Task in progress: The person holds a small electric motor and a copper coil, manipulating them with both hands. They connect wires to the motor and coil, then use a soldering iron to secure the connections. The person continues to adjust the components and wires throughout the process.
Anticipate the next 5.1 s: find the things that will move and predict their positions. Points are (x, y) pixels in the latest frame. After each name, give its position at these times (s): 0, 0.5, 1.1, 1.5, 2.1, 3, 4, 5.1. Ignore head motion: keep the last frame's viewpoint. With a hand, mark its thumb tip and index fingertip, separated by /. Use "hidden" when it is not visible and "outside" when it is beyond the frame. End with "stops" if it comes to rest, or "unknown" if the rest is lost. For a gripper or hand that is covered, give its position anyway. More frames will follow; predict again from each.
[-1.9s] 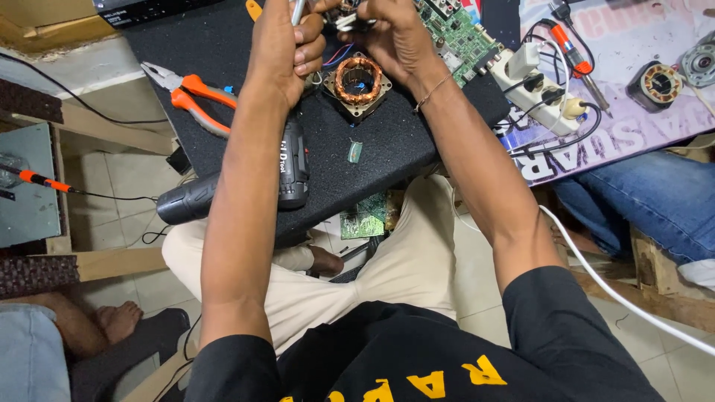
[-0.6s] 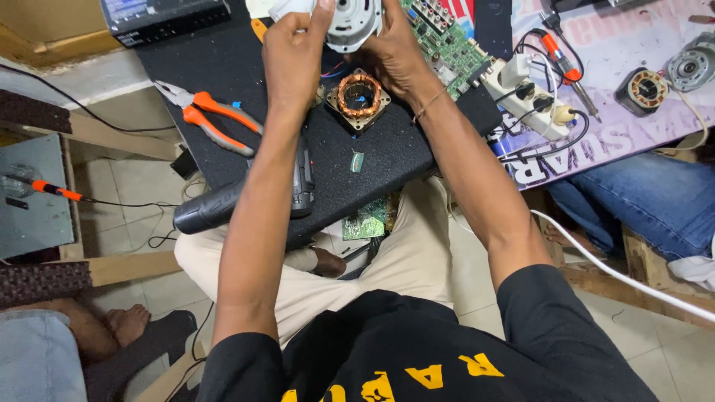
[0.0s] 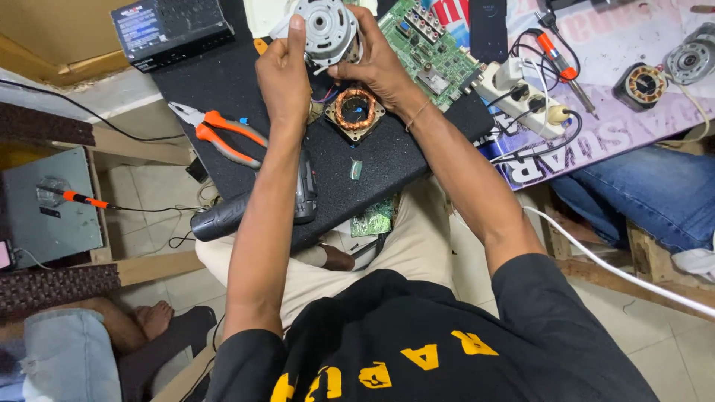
left hand: (297, 29)/(286, 73) (301, 32)/(302, 66) (348, 58)/(305, 33) (341, 66)/(296, 13) (338, 60)/(305, 2) (350, 59)/(306, 9) (356, 50)/(297, 31) (346, 59)/(307, 25)
right hand: (329, 76)/(340, 10) (334, 69)/(340, 9) (328, 67)/(338, 12) (326, 82)/(332, 18) (330, 74)/(336, 15) (344, 72)/(345, 7) (344, 71)/(336, 11) (332, 56)/(333, 11)

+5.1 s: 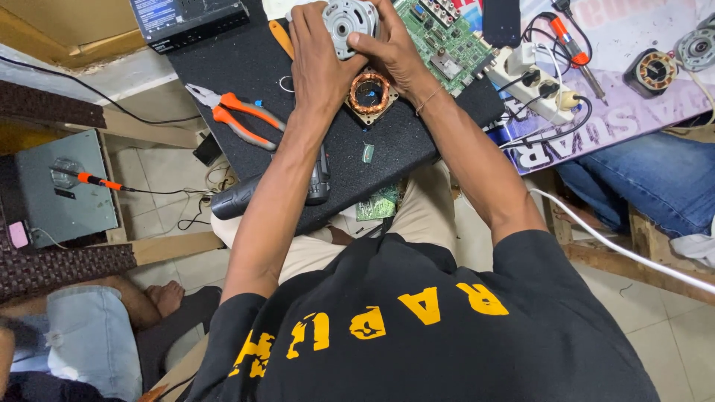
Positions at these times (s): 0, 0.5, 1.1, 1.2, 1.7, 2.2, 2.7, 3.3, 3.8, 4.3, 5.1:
silver electric motor: (349, 26) (349, 26) (349, 28) (349, 28) (356, 27) (361, 22) (362, 24) (357, 28) (359, 34) (363, 31) (365, 24)
left hand: (364, 44)/(326, 9) (365, 40)/(326, 11) (363, 43)/(326, 11) (362, 42)/(326, 11) (375, 50)/(332, 2) (354, 23)/(337, 1) (361, 24)/(350, 1) (365, 27)/outside (372, 34)/outside (370, 33)/outside (373, 19)/outside
right hand: (351, 41)/outside (352, 41)/outside (350, 44)/outside (351, 43)/(350, 1) (354, 39)/outside (363, 32)/outside (366, 36)/outside (367, 34)/outside (376, 24)/outside (374, 19)/outside (378, 14)/outside

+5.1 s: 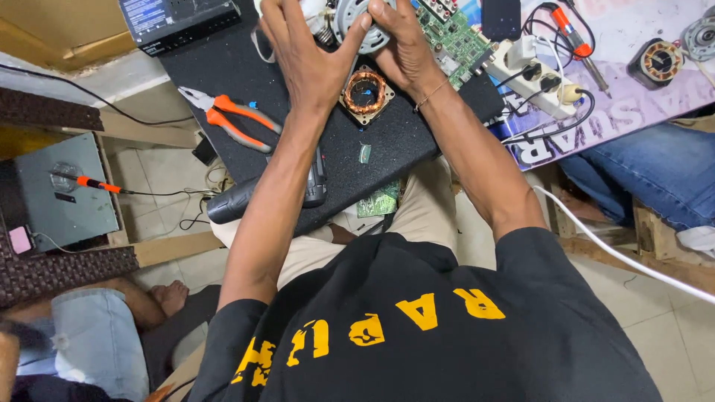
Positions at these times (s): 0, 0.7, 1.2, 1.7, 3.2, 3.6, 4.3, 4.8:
silver electric motor: (357, 22) (361, 26) (351, 36) (309, 40) (301, 29) (303, 22) (312, 12) (316, 8)
copper coil stator with square frame: (364, 95) (364, 95) (364, 95) (364, 95) (360, 101) (342, 93) stops
right hand: (371, 11)/outside (382, 14)/outside (378, 38)/outside (379, 28)/outside (340, 120)/(344, 76) (334, 62)/(339, 51) (347, 44)/(341, 21) (355, 27)/(350, 18)

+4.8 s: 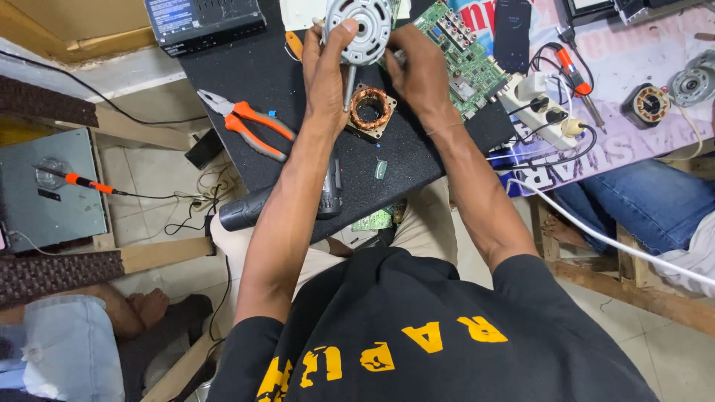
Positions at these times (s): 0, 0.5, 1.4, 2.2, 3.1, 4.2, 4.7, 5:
silver electric motor: (357, 29) (370, 33) (373, 38) (376, 37) (383, 53) (375, 66) (360, 63) (366, 70)
long thin metal bolt: hidden (426, 21) (410, 19) (413, 17) (426, 33) hidden hidden hidden
left hand: (351, 30)/(342, 18) (366, 37)/(355, 14) (369, 37)/(359, 15) (360, 29)/(382, 13) (376, 45)/(386, 29) (389, 50)/(389, 38) (360, 36)/(372, 29) (367, 43)/(380, 39)
right hand: (387, 49)/(384, 41) (430, 21)/(438, 17) (412, 17)/(418, 18) (428, 24)/(414, 14) (435, 34)/(424, 33) (402, 49)/(406, 40) (392, 40)/(388, 33) (400, 49)/(394, 39)

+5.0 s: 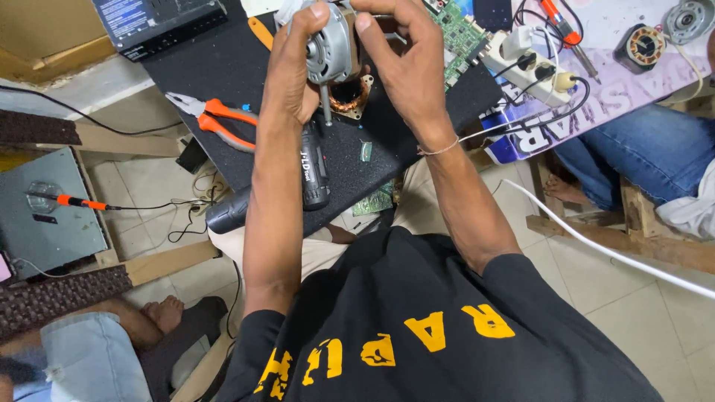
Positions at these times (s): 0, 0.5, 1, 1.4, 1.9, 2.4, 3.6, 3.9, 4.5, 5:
silver electric motor: (330, 45) (348, 60) (354, 62) (358, 68) (292, 86) (265, 169) (301, 176) (308, 180) (324, 162) (320, 164)
copper coil stator with square frame: (349, 96) (349, 96) (349, 96) (349, 96) (349, 96) (361, 80) (401, 74) stops
left hand: (325, 14)/(342, 8) (338, 41)/(357, 19) (354, 48)/(357, 28) (354, 64)/(356, 34) (268, 73)/(289, 38) (243, 168)/(250, 129) (286, 177)/(293, 135) (294, 183)/(299, 139) (320, 163)/(311, 126) (323, 165)/(305, 126)
right hand: (362, 16)/(354, 6) (368, 61)/(368, 30) (346, 81)/(385, 27) (343, 90)/(395, 30) (383, 67)/(405, 18) (342, 101)/(348, 50) (360, 74)/(366, 82) (362, 77)/(353, 77) (346, 141)/(337, 132) (348, 147)/(335, 136)

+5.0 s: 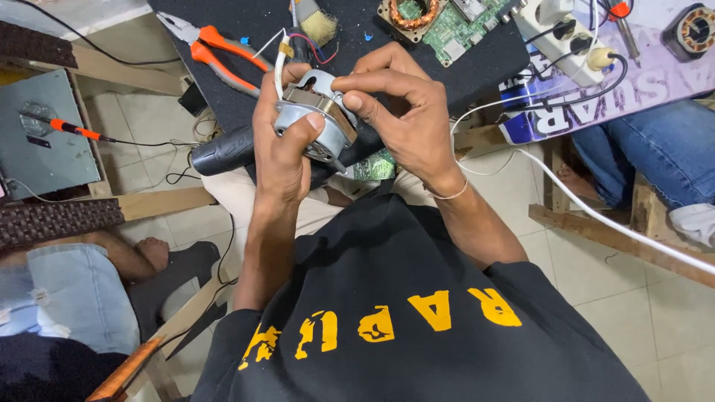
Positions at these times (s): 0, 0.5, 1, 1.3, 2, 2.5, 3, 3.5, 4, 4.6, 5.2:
silver electric motor: (316, 116) (324, 122) stops
long thin metal bolt: (331, 107) (342, 114) (349, 122) stops
left hand: (318, 116)/(305, 71) (332, 125)/(315, 77) (341, 134)/(325, 83) (337, 135)/(321, 81) (337, 135)/(320, 80) (336, 134)/(320, 79) (337, 134)/(321, 78) (333, 134)/(319, 79) stops
right hand: (347, 98)/(335, 84) (354, 106)/(347, 96) (361, 107)/(353, 101) (356, 113)/(352, 95) (355, 111)/(350, 103) (356, 113)/(352, 104) (356, 109)/(351, 104) (356, 114)/(348, 105) (353, 111)/(346, 103) (355, 117)/(344, 108) (358, 114)/(352, 108)

